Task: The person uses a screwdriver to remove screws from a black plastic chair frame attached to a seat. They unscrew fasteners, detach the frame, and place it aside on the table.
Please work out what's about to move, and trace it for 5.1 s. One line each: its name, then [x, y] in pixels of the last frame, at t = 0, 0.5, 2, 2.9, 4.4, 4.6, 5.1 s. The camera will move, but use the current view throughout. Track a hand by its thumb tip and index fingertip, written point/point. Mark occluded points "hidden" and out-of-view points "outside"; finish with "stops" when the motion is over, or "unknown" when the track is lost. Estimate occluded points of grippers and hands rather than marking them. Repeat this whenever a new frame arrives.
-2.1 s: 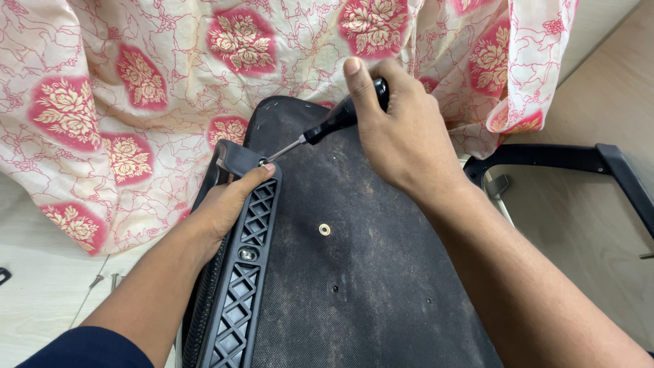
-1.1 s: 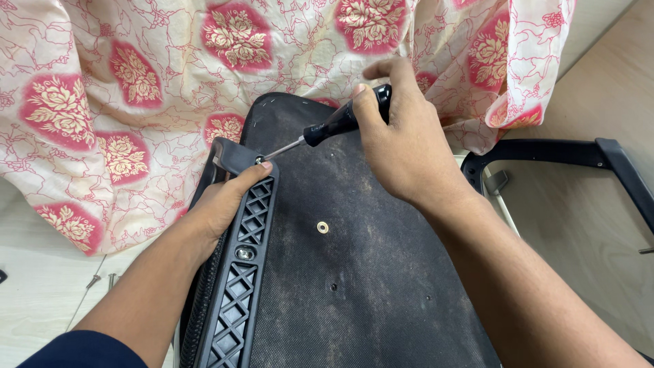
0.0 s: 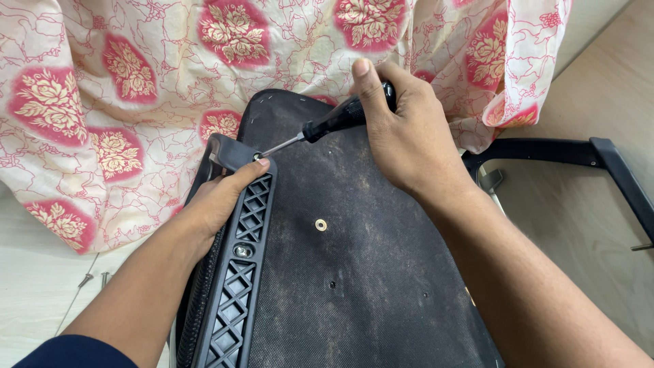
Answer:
black-handled screwdriver: [326, 125] [323, 125] [311, 123] [323, 126] [327, 133] [328, 135] [356, 159]
left hand: [264, 164]/[260, 186] [263, 165]/[263, 187] [260, 166]/[256, 180] [260, 166]/[259, 188] [252, 165]/[251, 152] [253, 166]/[252, 153] [254, 160]/[246, 154]
right hand: [366, 80]/[365, 103] [353, 93]/[364, 89] [335, 61]/[339, 65] [352, 78]/[356, 82] [361, 91]/[374, 76] [367, 97]/[368, 116] [419, 139]/[395, 157]

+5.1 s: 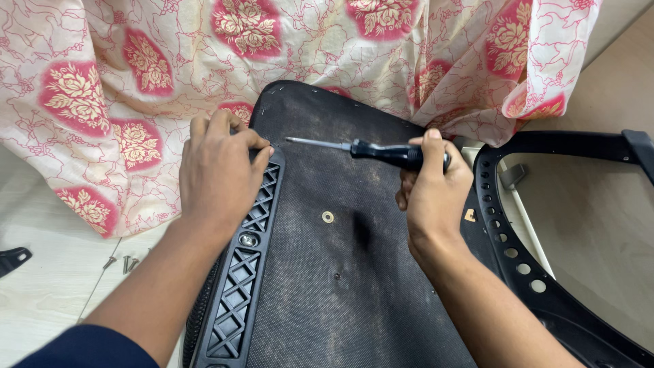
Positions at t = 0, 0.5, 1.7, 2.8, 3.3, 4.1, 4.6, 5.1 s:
black-handled screwdriver: [370, 150] [356, 192] [357, 191] stops
right hand: [435, 129]/[410, 148] [410, 186]/[388, 202] [409, 187]/[387, 200] [415, 189]/[393, 204] stops

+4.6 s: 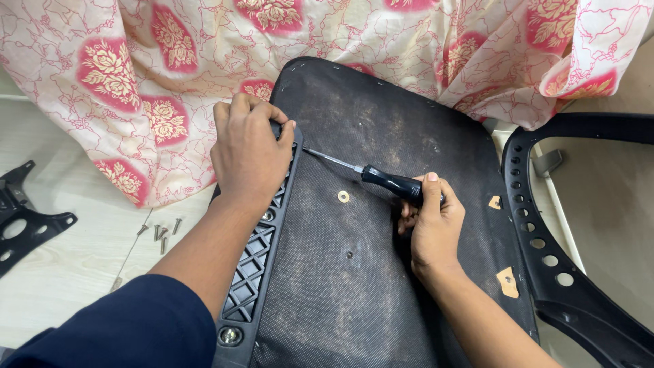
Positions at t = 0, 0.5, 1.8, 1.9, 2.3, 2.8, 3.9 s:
right hand: [431, 173]/[409, 187] [429, 173]/[406, 188] [429, 171]/[406, 185] [428, 170]/[406, 184] [423, 167]/[401, 185] [421, 172]/[400, 189] [416, 177]/[400, 193]

